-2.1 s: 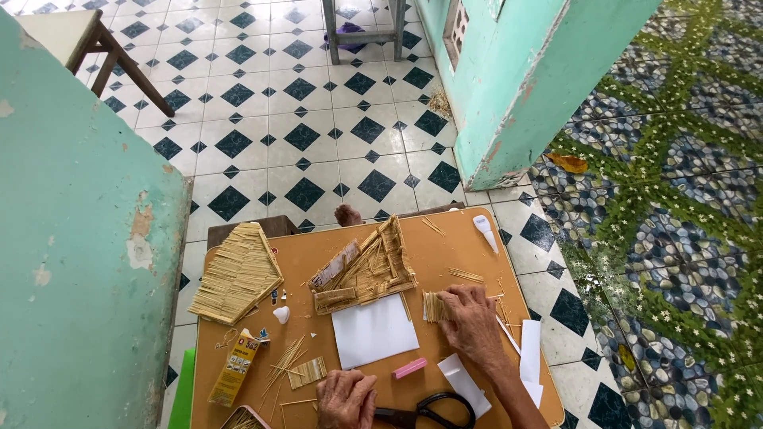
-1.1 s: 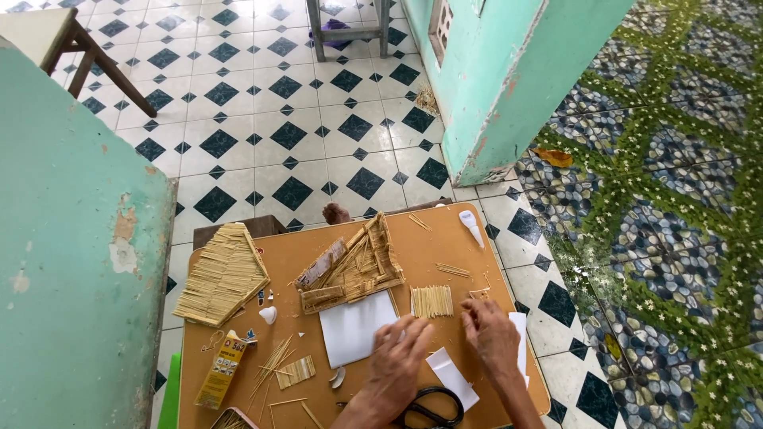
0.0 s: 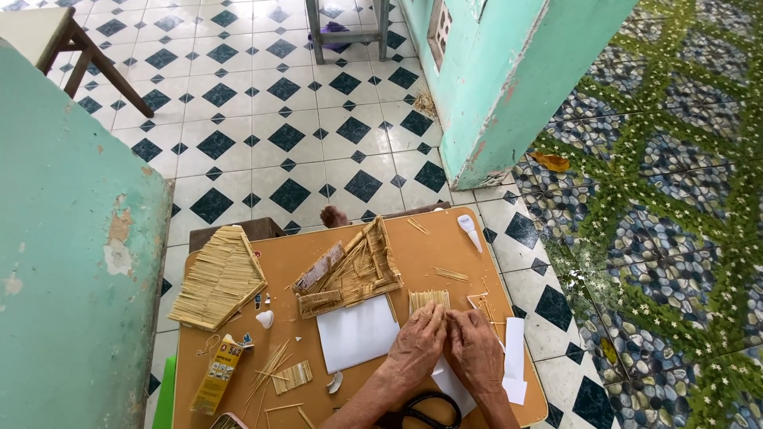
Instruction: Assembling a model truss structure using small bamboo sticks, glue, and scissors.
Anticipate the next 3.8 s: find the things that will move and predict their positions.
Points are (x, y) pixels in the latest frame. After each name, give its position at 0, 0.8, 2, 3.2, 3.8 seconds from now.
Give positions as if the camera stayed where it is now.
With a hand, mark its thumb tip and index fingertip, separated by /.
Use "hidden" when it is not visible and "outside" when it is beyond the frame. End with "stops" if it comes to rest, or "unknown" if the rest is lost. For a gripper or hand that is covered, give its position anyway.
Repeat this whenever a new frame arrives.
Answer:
black scissors: (411, 411) (411, 411) (424, 423) (483, 367) (481, 357)
left hand: (437, 340)/(448, 315) (401, 350)/(411, 334) (412, 410)/(400, 403) (400, 347)/(406, 333) (400, 346)/(405, 334)
right hand: (450, 323)/(448, 312) (428, 412)/(434, 392) (436, 425)/(432, 427) (491, 394)/(498, 354) (492, 386)/(496, 346)

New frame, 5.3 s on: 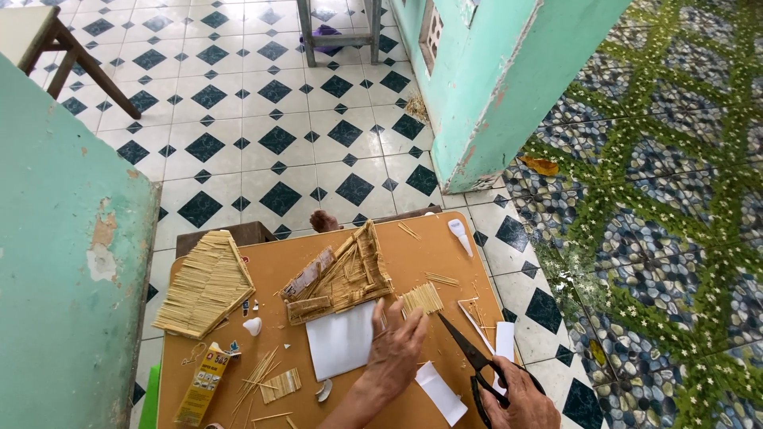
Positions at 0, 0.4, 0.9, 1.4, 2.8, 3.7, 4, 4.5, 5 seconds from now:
black scissors: (479, 361) (489, 359) (488, 360) (490, 365) (469, 372) (458, 387) stops
pink lighter: (391, 374) (391, 374) (391, 374) (391, 374) (391, 374) (386, 390) (406, 318) (436, 255) (440, 258)
left hand: (412, 340)/(424, 318) (431, 328)/(436, 297) (430, 328)/(434, 299) (409, 321)/(423, 305) (446, 397)/(445, 400) (386, 385)/(378, 385) (376, 394)/(370, 372) (362, 405)/(372, 404) (368, 408)/(375, 409)
right hand: (483, 389)/(496, 352) (486, 388)/(502, 356) (485, 390)/(502, 356) (489, 395)/(507, 365) (470, 410)/(483, 375) (393, 393)/(390, 378) (427, 331)/(411, 316) (441, 264)/(445, 251) (439, 281)/(439, 274)

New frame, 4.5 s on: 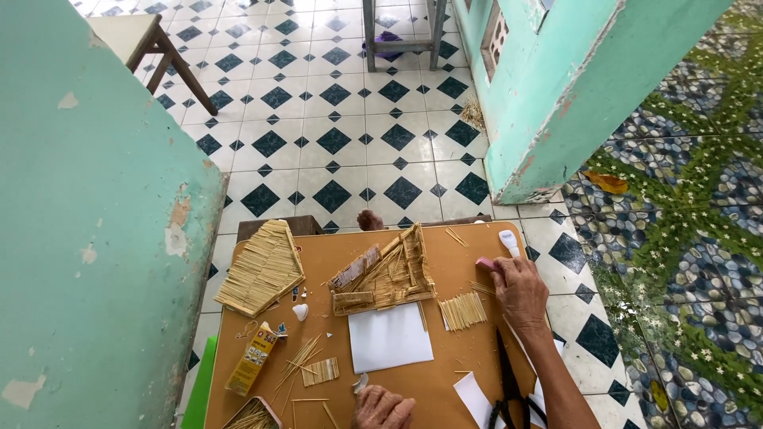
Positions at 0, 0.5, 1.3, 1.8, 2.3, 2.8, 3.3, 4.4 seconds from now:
thin bamboo stick: hidden hidden hidden hidden hidden hidden (485, 284) (442, 344)
left hand: (401, 401)/(412, 402) (407, 405)/(413, 407) (405, 407)/(417, 411) (407, 406)/(418, 410) (404, 405)/(418, 411) (404, 406)/(418, 412) (404, 404)/(418, 410) (448, 360)/(453, 359)
right hand: (492, 273)/(498, 259) (489, 289)/(489, 282) (486, 282)/(494, 287) (487, 284)/(495, 288) (487, 285)/(492, 286) (486, 281)/(495, 287) (490, 281)/(495, 286) (444, 348)/(443, 351)

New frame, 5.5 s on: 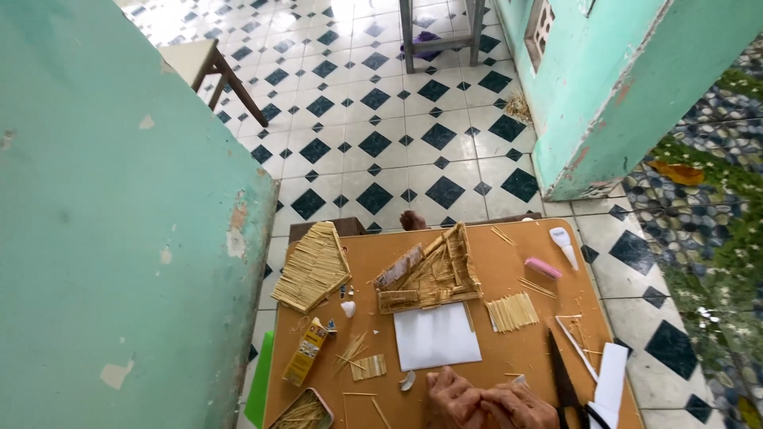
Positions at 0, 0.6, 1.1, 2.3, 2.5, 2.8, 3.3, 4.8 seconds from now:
thin bamboo stick: hidden hidden (479, 336) hidden hidden hidden hidden (485, 388)
left hand: (479, 394)/(480, 397) (482, 370)/(478, 378) (482, 345)/(487, 353) (500, 382)/(502, 379) (497, 395)/(493, 385) (480, 391)/(483, 387) (480, 402)/(489, 392) (487, 400)/(494, 409)
right hand: (484, 394)/(481, 393) (486, 368)/(488, 368) (486, 334)/(481, 339) (491, 379)/(489, 373) (486, 390)/(484, 383) (487, 397)/(484, 394) (493, 393)/(493, 392) (489, 384)/(490, 390)

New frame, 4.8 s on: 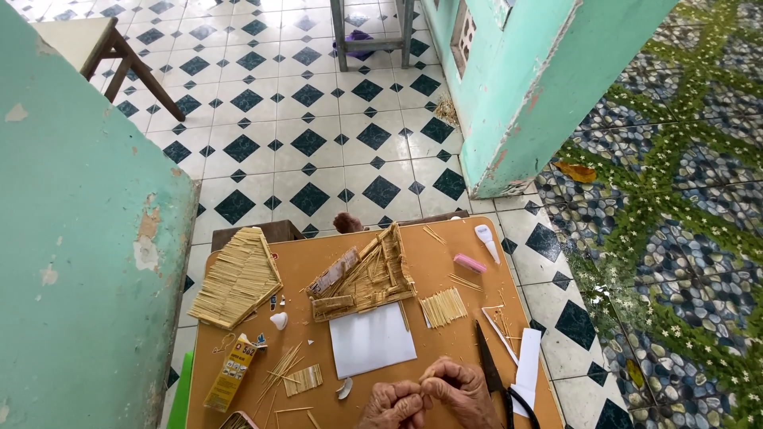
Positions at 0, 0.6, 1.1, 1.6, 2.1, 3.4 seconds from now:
thin bamboo stick: (421, 386) (420, 381) (415, 369) (372, 367) (324, 371) (243, 340)
left hand: (423, 397)/(431, 405) (425, 391)/(433, 392) (417, 385)/(424, 389) (370, 376)/(377, 381) (325, 378)/(329, 371) (253, 354)/(256, 342)
right hand: (424, 382)/(425, 388) (423, 376)/(426, 384) (415, 375)/(418, 381) (378, 376)/(366, 354) (286, 330)/(282, 304) (265, 322)/(268, 317)

